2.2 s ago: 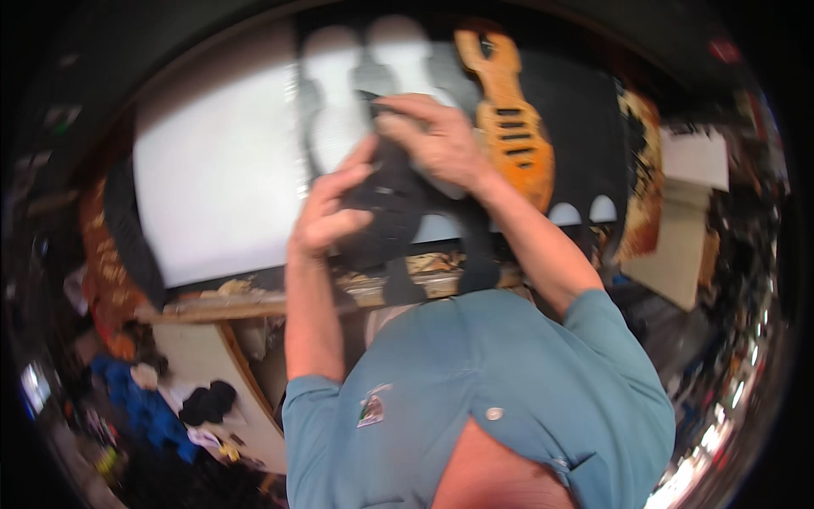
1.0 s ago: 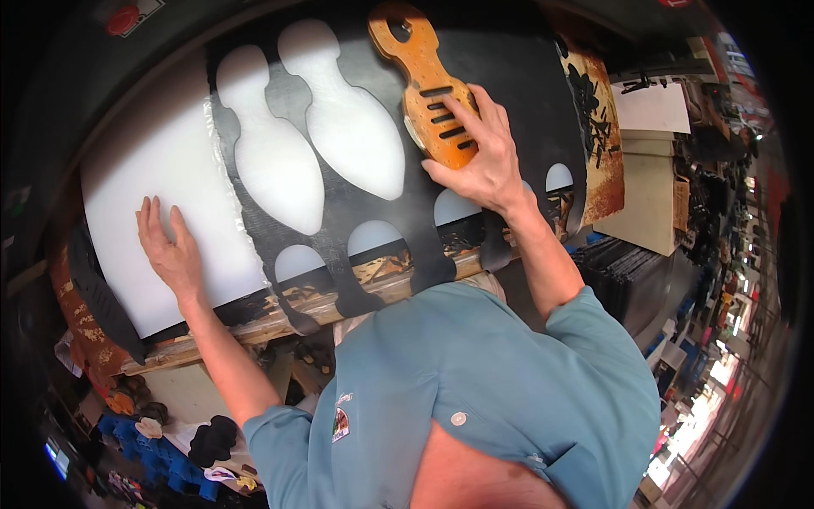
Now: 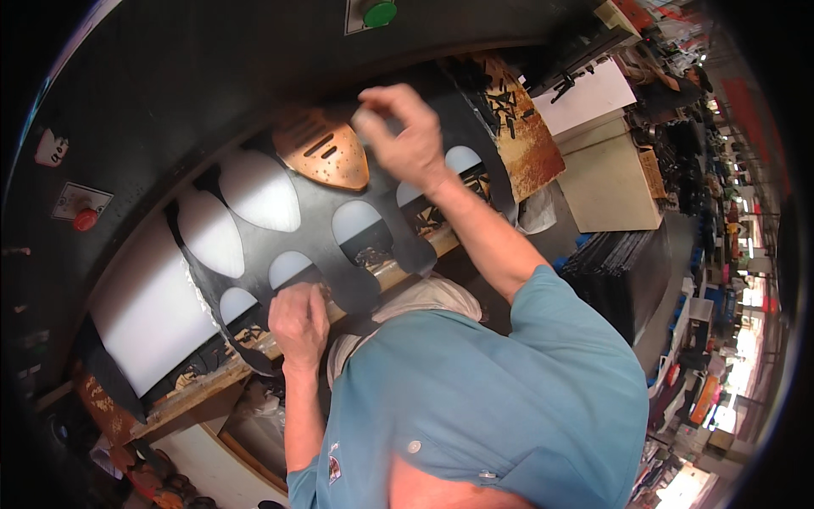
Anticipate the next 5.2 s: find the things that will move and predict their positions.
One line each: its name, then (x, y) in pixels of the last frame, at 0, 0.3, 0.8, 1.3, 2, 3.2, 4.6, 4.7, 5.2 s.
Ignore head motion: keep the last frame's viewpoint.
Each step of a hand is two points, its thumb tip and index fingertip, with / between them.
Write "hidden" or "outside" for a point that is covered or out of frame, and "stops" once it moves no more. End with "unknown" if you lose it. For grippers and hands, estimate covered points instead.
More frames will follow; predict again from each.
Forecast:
orange wooden cutting die: (315, 137) (315, 137) (315, 137) (315, 137) (318, 122) (371, 130) (383, 121) (379, 122) (350, 141)
black slotted sole cutout: hidden hidden hidden hidden hidden (263, 207) (105, 364) stops
black rubber sheet with holes: (312, 223) (318, 243) (326, 253) (320, 243) (307, 203) (310, 184) stops
white cutting board: (150, 305) (173, 351) (186, 374) (175, 362) (141, 273) (139, 265) stops
left hand: (314, 288)/(313, 292) (305, 283)/(302, 289) (324, 264)/(309, 267) (333, 270)/(317, 267) (331, 207)/(310, 183) (237, 249)/(241, 246) (292, 210)/(283, 190) (331, 211)/(322, 196) (296, 254)/(281, 253)
right hand: (355, 118)/(363, 94) (407, 88)/(409, 85) (402, 211)/(407, 210) (411, 212)/(415, 211) (327, 172)/(322, 118) (389, 139)/(369, 119) (384, 174)/(386, 127) (383, 174)/(382, 127) (354, 194)/(353, 147)

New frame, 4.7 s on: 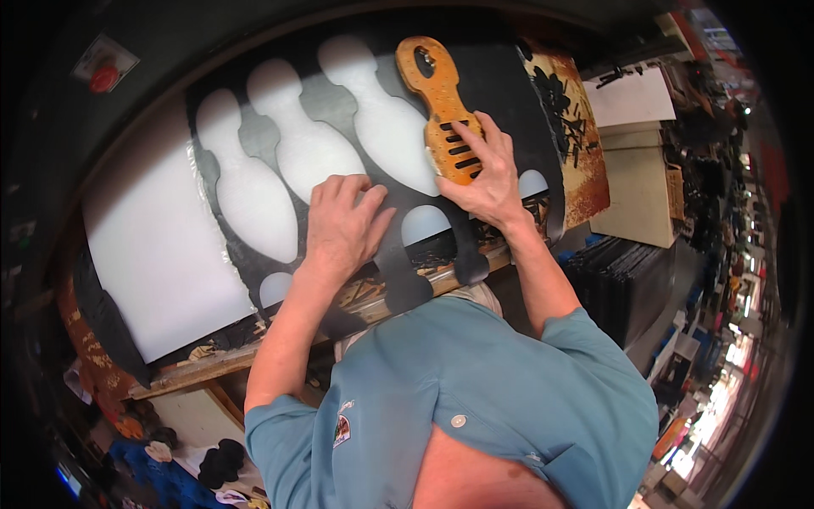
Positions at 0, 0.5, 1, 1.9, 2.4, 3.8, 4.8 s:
orange wooden cutting die: (445, 112) (411, 125) (430, 90) (416, 105) (419, 115) (419, 115) (443, 121)
black rubber sheet with holes: (388, 191) (388, 191) (388, 191) (381, 226) (374, 255) (377, 220) (381, 217)
white cutting board: (159, 248) (159, 248) (159, 248) (164, 281) (185, 321) (163, 292) (148, 250)
left hand: (388, 210)/(382, 194) (340, 246)/(326, 246) (348, 239)/(332, 242) (385, 285)/(381, 293) (374, 268)/(365, 283) (378, 266)/(363, 278) (488, 190)/(462, 137)
right hand: (446, 179)/(455, 127) (413, 195)/(422, 144) (437, 151)/(447, 99) (435, 163)/(452, 111) (503, 135)/(506, 136) (480, 187)/(497, 155) (482, 160)/(463, 114)

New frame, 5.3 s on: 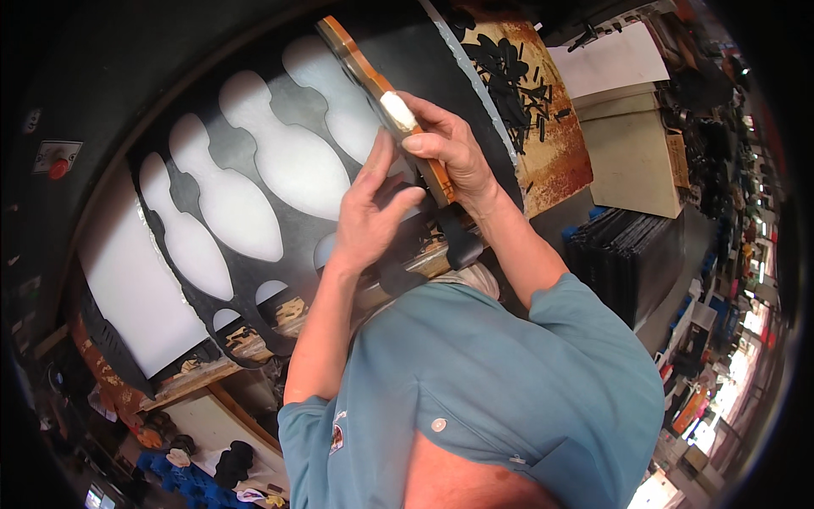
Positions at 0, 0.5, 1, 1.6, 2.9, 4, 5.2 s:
orange wooden cutting die: (388, 108) (411, 108) (417, 95) (409, 97) (407, 73) (524, 195) (524, 195)
black slotted sole cutout: (382, 134) (260, 180) (167, 236) (110, 338) stops
black rubber sheet with holes: (308, 229) (308, 229) (308, 229) (308, 229) (308, 229) (334, 211) (353, 225)
white cutting board: (137, 286) (137, 286) (137, 286) (137, 286) (137, 286) (158, 329) (163, 334)
left hand: (416, 188)/(387, 132) (245, 245)/(242, 227) (164, 277)/(154, 267) (154, 263)/(141, 250) (389, 198)/(382, 193) (370, 266)/(357, 275) (372, 264)/(358, 278)
right hand: (408, 139)/(389, 100) (429, 152)/(418, 102) (415, 167)/(423, 107) (418, 174)/(428, 112) (412, 137)/(416, 81) (378, 121)/(383, 121) (450, 223)/(451, 215)

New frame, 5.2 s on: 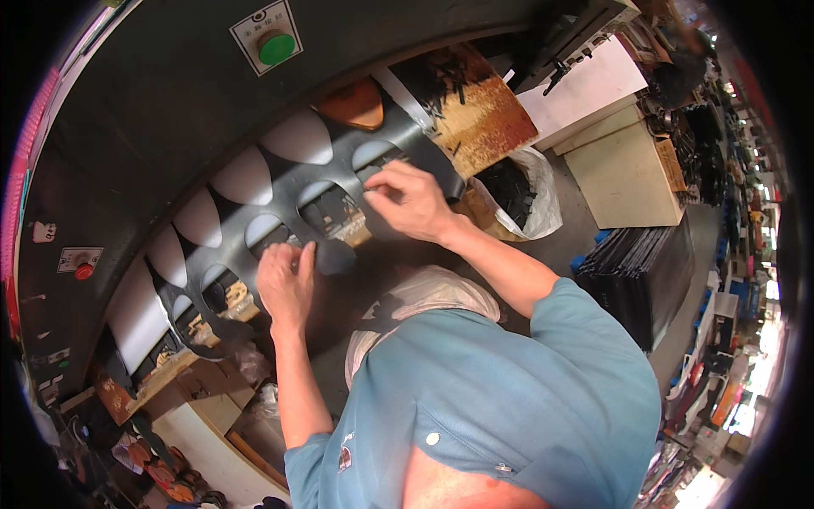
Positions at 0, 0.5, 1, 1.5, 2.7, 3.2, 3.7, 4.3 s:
orange wooden cutting die: (354, 104) (307, 63) (331, 15) (397, 29) outside (346, 30) (333, 44) (336, 60)
black slotted sole cutout: hidden hidden hidden (433, 61) (467, 23) hidden hidden hidden
black rubber sheet with holes: (282, 204) (267, 219) (272, 248) stops
white cutting board: (137, 316) (125, 278) (122, 269) stops
left hand: (309, 247)/(296, 260) (293, 120)/(288, 107) (306, 123)/(297, 102) (302, 123)/(295, 102) (300, 122)/(296, 105) (340, 135)/(312, 98) (323, 119)/(329, 106) (335, 129)/(323, 119)
right hand: (371, 194)/(371, 187) (337, 138)/(338, 81) (406, 81)/(383, 66) (481, 47)/(415, 46) (529, 38)/(436, 20) (375, 106)/(379, 94) (341, 152)/(369, 106) (408, 110)/(410, 104)

